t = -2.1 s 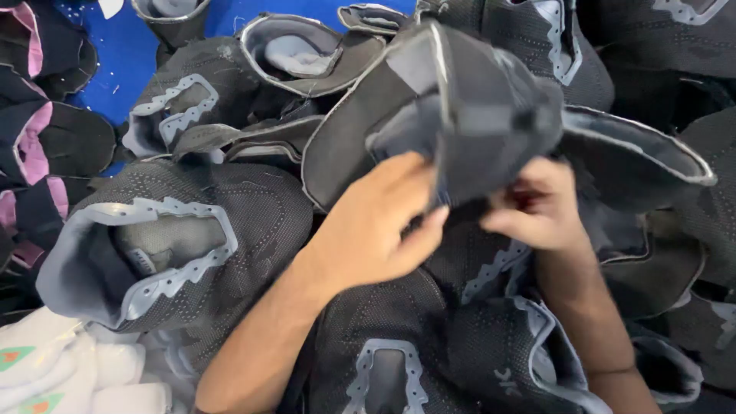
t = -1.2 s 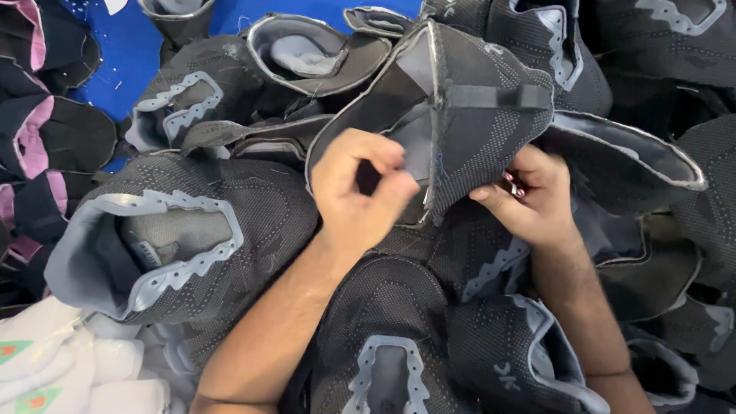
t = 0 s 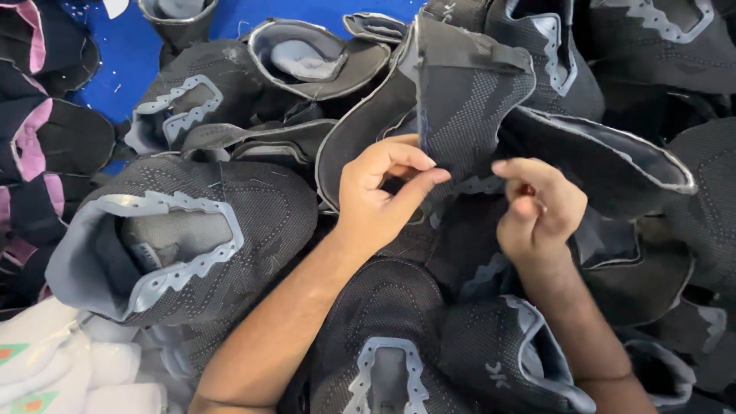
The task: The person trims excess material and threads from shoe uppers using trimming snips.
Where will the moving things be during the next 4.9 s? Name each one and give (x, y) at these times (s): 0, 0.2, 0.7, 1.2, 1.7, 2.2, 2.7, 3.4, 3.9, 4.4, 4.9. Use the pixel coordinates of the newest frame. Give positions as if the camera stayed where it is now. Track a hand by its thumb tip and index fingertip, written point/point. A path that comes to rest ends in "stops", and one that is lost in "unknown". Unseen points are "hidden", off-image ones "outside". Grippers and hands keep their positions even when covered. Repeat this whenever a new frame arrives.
red-handled trimming snips: (529, 198) (487, 172) (485, 189) (488, 191) (478, 196) (471, 198) (474, 193) (525, 166) (484, 179) (502, 163) (469, 179)
black and grey shoe upper: (437, 109) (437, 112) (429, 120) (427, 121) (426, 121) (419, 118) (420, 112) (426, 120) (413, 121) stops
left hand: (437, 175)/(423, 167) (442, 186)/(438, 176) (460, 217)/(466, 206) (456, 221)/(456, 209) (411, 186)/(411, 180) (427, 212)/(430, 201) (431, 209)/(429, 199) (396, 165)/(380, 112) (441, 190)/(445, 140) (443, 188)/(445, 140) (412, 164)/(407, 137)
right hand: (514, 192)/(508, 165) (466, 177)/(495, 169) (476, 196)/(494, 183) (472, 197)/(499, 182) (468, 209)/(491, 191) (451, 203)/(483, 187) (453, 202)/(484, 190) (512, 180)/(516, 166) (465, 185)/(495, 173) (490, 174)/(504, 170) (451, 189)/(479, 179)

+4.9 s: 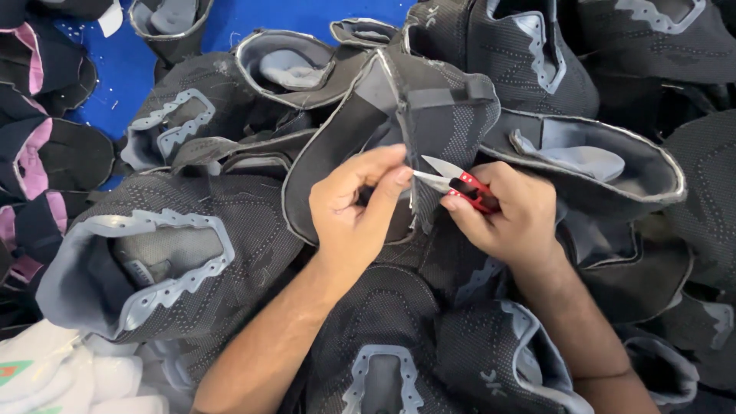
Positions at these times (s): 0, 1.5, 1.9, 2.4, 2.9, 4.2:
red-handled trimming snips: (462, 186) (534, 198) (533, 179) (546, 180) (482, 263) (504, 219)
black and grey shoe upper: (397, 136) (339, 144) (409, 135) (409, 134) (400, 138) (412, 130)
left hand: (402, 175)/(396, 148) (382, 334)/(376, 217) (395, 218)/(414, 174) (380, 193)/(401, 152) (425, 224)/(431, 198) (427, 239)/(439, 225)
right hand: (445, 197)/(473, 186) (499, 191)/(511, 197) (518, 158)/(523, 102) (519, 166)/(509, 134) (452, 224)/(452, 220) (469, 211)/(471, 196)

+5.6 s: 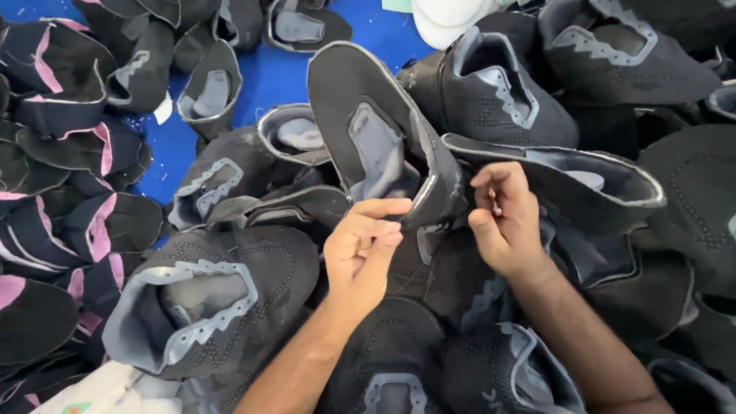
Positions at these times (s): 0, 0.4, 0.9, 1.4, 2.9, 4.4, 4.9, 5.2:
red-handled trimming snips: (495, 202) (465, 202) (470, 223) (490, 192) (506, 212) (474, 220) (501, 219) (495, 208)
black and grey shoe upper: (385, 140) (385, 144) (388, 148) (389, 150) (417, 185) (385, 134) (390, 139) (310, 152)
left hand: (398, 237)/(397, 232) (383, 246)/(379, 242) (410, 262)/(404, 258) (430, 269)/(424, 268) (386, 201)/(341, 160) (422, 242)/(428, 200) (388, 225)/(404, 209) (348, 198)/(337, 170)
right hand: (469, 212)/(479, 182) (451, 212)/(468, 190) (443, 232)/(476, 216) (474, 199)/(492, 207) (531, 186)/(461, 161) (438, 232)/(436, 181) (471, 206)/(467, 207) (450, 213)/(450, 194)

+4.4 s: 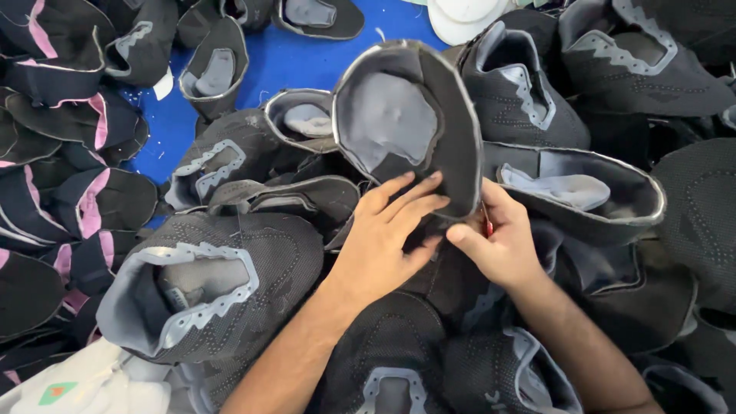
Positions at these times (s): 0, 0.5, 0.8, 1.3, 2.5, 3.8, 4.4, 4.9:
red-handled trimming snips: (488, 223) (515, 224) (510, 212) (457, 230) (495, 219) (484, 198) (584, 184) (572, 200)
black and grey shoe upper: (405, 129) (408, 135) (325, 141) (366, 151) (301, 140) (341, 151) (411, 250) (419, 180)
left hand: (433, 241)/(444, 199) (398, 222)/(415, 207) (359, 192)/(349, 162) (330, 207)/(371, 175) (357, 206)/(344, 160) (369, 226)/(377, 192) (355, 267)/(384, 286) (330, 181)/(338, 160)
right hand: (450, 233)/(451, 181) (485, 209)/(480, 210) (464, 215)/(465, 195) (424, 244)/(425, 187) (513, 224)/(480, 200) (474, 205)/(480, 194) (592, 199)/(569, 186) (604, 203)/(570, 195)

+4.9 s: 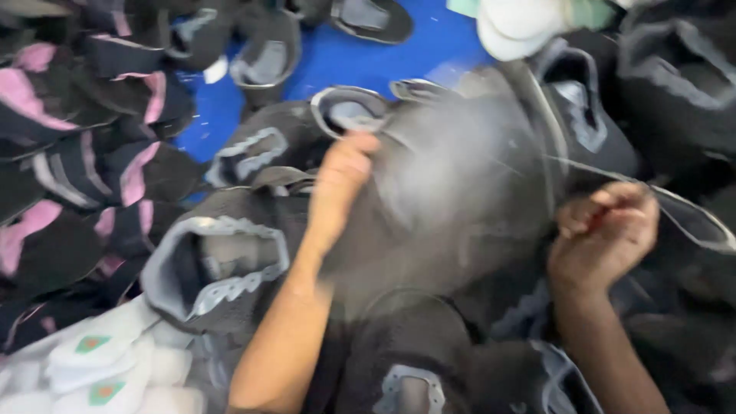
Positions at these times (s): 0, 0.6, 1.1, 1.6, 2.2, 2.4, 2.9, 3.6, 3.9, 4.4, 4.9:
red-handled trimming snips: (607, 216) (688, 218) (620, 219) (556, 219) (497, 228) (526, 217) (516, 244) (499, 215) (486, 223) (480, 229) (481, 234)
black and grey shoe upper: (454, 178) (423, 103) (393, 32) stops
black and grey shoe upper: (679, 224) (608, 201) (563, 240) (375, 144) (402, 193) (374, 201) (399, 158) (459, 153) (438, 161) (428, 162) (421, 160)
left hand: (366, 169)/(374, 150) (405, 179)/(413, 166) (470, 327)/(469, 180) (368, 211)/(396, 222) (341, 174)/(397, 174) (329, 162)/(393, 155) (302, 159)/(373, 130) (421, 213)/(422, 178) (395, 197)/(402, 180) (397, 183)/(401, 164) (390, 185)/(390, 169)
right hand: (642, 222)/(605, 211) (614, 208)/(665, 209) (557, 237)/(554, 213) (585, 211)/(531, 204) (515, 212)/(479, 238) (535, 213)/(509, 236) (490, 237)/(475, 200) (480, 223)/(497, 212) (465, 234)/(491, 225) (459, 242)/(489, 233) (459, 248)/(486, 239)

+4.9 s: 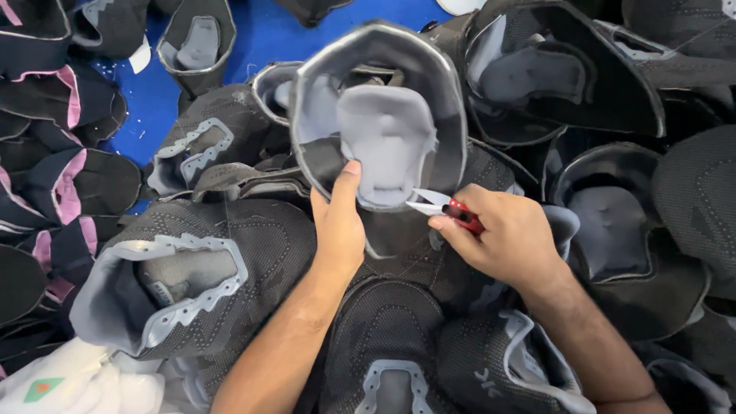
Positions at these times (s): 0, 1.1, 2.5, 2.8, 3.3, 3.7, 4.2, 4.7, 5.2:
red-handled trimming snips: (453, 209) (493, 188) (459, 206) (463, 204) (560, 174) (509, 170) (511, 187) (498, 206) (457, 191)
black and grey shoe upper: (382, 136) (364, 117) (403, 129) (413, 129) (451, 169) (408, 165) (406, 179) (416, 179) (406, 180)
left hand: (351, 168)/(351, 150) (357, 168)/(360, 148) (402, 202)/(404, 178) (424, 213)/(430, 194) (397, 228)/(409, 190) (408, 210)/(401, 174) (414, 198)/(376, 136) (434, 212)/(434, 178) (399, 179)/(400, 174)
right hand: (431, 227)/(459, 214) (494, 194)/(497, 200) (439, 224)/(475, 215) (444, 221)/(473, 213) (536, 178)/(536, 133) (478, 174)/(471, 143) (478, 189)/(480, 149) (462, 198)/(461, 212) (436, 208)/(459, 192)

